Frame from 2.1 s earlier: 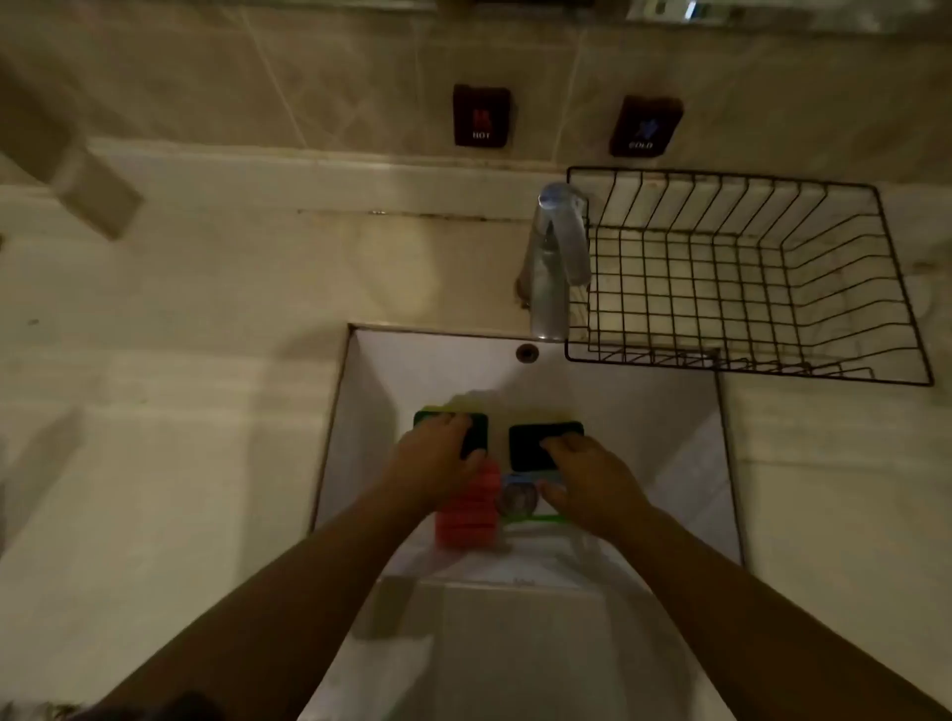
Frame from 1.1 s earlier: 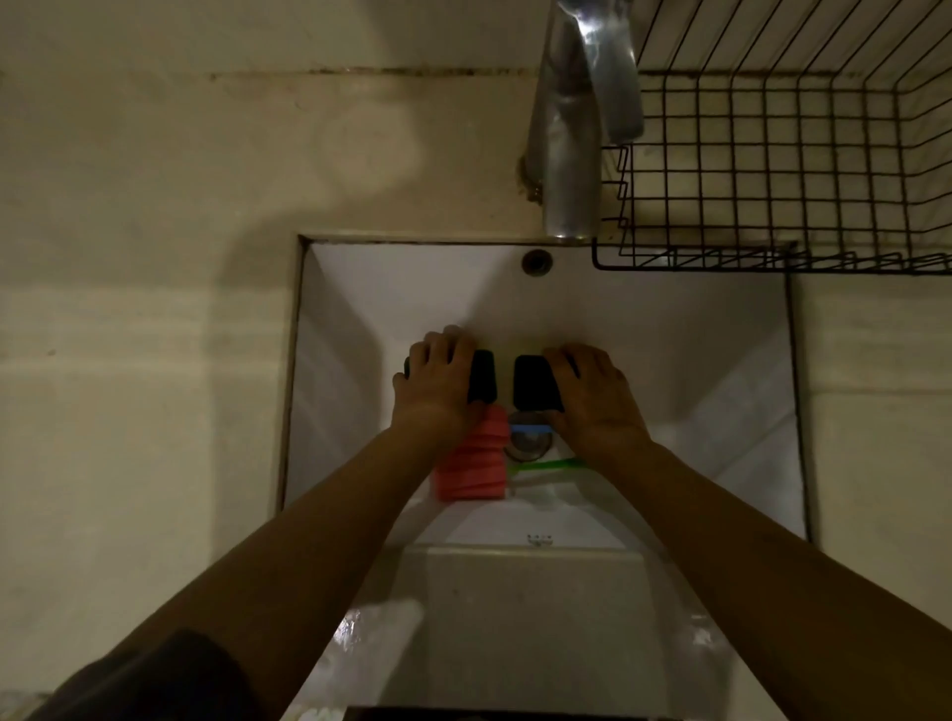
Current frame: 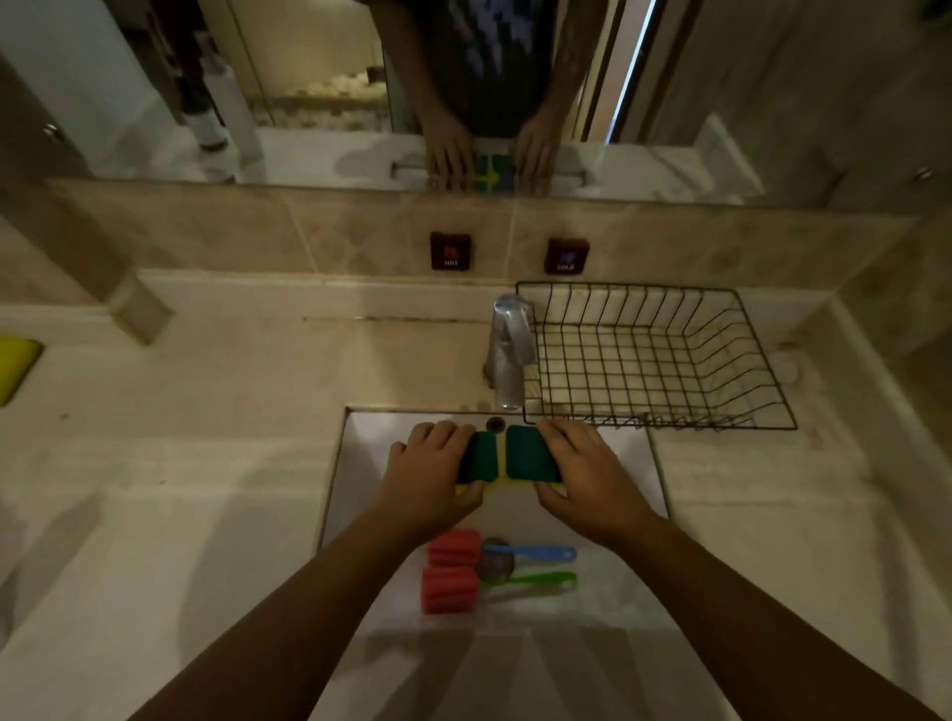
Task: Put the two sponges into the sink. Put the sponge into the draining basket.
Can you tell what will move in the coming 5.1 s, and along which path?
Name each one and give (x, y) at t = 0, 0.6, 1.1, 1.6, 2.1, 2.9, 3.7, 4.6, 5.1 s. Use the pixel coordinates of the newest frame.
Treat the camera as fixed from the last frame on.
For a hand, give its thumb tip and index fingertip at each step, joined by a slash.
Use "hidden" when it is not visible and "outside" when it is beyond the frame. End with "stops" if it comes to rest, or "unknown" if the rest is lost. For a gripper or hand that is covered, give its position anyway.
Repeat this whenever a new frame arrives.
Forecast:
green and yellow sponge: (463, 456) (474, 414) (532, 411) (612, 388) (601, 360) (580, 335) (574, 337) stops
green and yellow sponge: (541, 453) (554, 413) (611, 415) (680, 393) (665, 361) (639, 329) (627, 337) stops
left hand: (483, 480)/(473, 424) (495, 439)/(486, 378) (549, 436)/(545, 386) (621, 410)/(616, 359) (612, 373)/(609, 334) (582, 343)/(581, 312) (577, 344)/(577, 315) (594, 365)/(591, 340) (571, 432)/(573, 403)
right hand: (534, 478)/(539, 414) (546, 440)/(547, 371) (606, 437)/(602, 371) (669, 412)/(659, 358) (654, 382)/(649, 340) (626, 339)/(632, 329) (625, 359)/(623, 330) (641, 357)/(642, 358) (620, 404)/(620, 392)

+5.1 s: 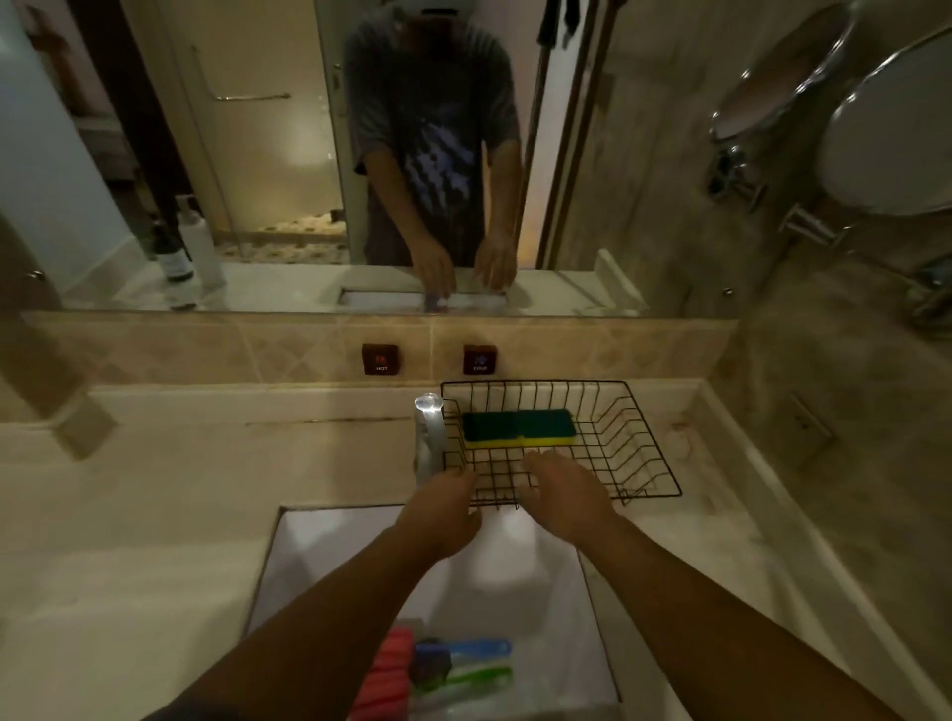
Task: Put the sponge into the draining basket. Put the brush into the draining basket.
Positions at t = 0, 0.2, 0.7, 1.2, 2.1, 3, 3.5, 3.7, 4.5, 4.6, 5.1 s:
blue-handled red sponge brush: (437, 648) (437, 648) (437, 648) (437, 648) (437, 648) (437, 648) (431, 649) (431, 650) (442, 615) (444, 603) (440, 506)
green-handled red sponge brush: (433, 687) (433, 687) (433, 687) (433, 687) (433, 687) (433, 687) (426, 691) (425, 691) (435, 654) (437, 640) (429, 544)
left hand: (482, 508)/(484, 482) (458, 530)/(460, 504) (412, 584)/(406, 554) (405, 681)/(408, 675) (419, 698)/(420, 702) (439, 672)/(441, 669) (447, 689)/(448, 666) (449, 701)/(450, 664) (459, 640)/(459, 644) (459, 637)/(463, 632) (468, 549)/(464, 544)
right hand: (519, 478)/(521, 469) (500, 510)/(505, 492) (462, 589)/(466, 561) (461, 681)/(468, 655) (468, 700)/(480, 689) (463, 658)/(463, 636) (450, 646)/(456, 639) (449, 646)/(455, 644) (463, 614)/(472, 616) (467, 603)/(476, 606) (465, 511)/(474, 515)

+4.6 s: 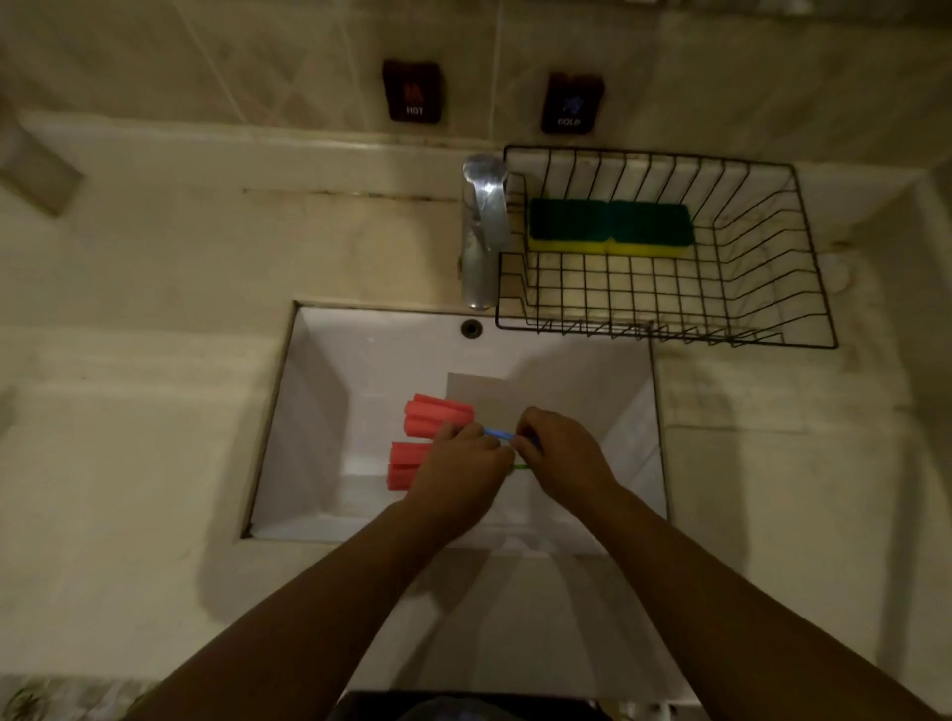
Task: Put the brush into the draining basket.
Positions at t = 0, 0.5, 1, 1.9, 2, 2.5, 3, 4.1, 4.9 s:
blue-handled red sponge brush: (485, 430) (490, 336) (503, 230) (598, 223) (626, 223) (649, 240) (613, 265) (600, 275) (615, 267)
green-handled red sponge brush: (474, 467) (471, 384) (474, 305) (569, 284) (601, 275) (632, 282) (613, 298) (593, 320) (609, 307)
left hand: (499, 469)/(503, 464) (523, 396)/(519, 390) (567, 293)/(573, 275) (668, 270)/(664, 258) (703, 266)/(694, 255) (694, 268)/(693, 266) (664, 283)/(663, 283) (630, 301)/(628, 301) (637, 283)/(643, 289)
right hand: (512, 437)/(522, 440) (524, 346)/(538, 354) (546, 239)/(566, 247) (636, 241)/(658, 247) (659, 239)/(682, 246) (671, 253)/(685, 257) (644, 274)/(640, 272) (622, 283)/(621, 275) (646, 267)/(639, 269)

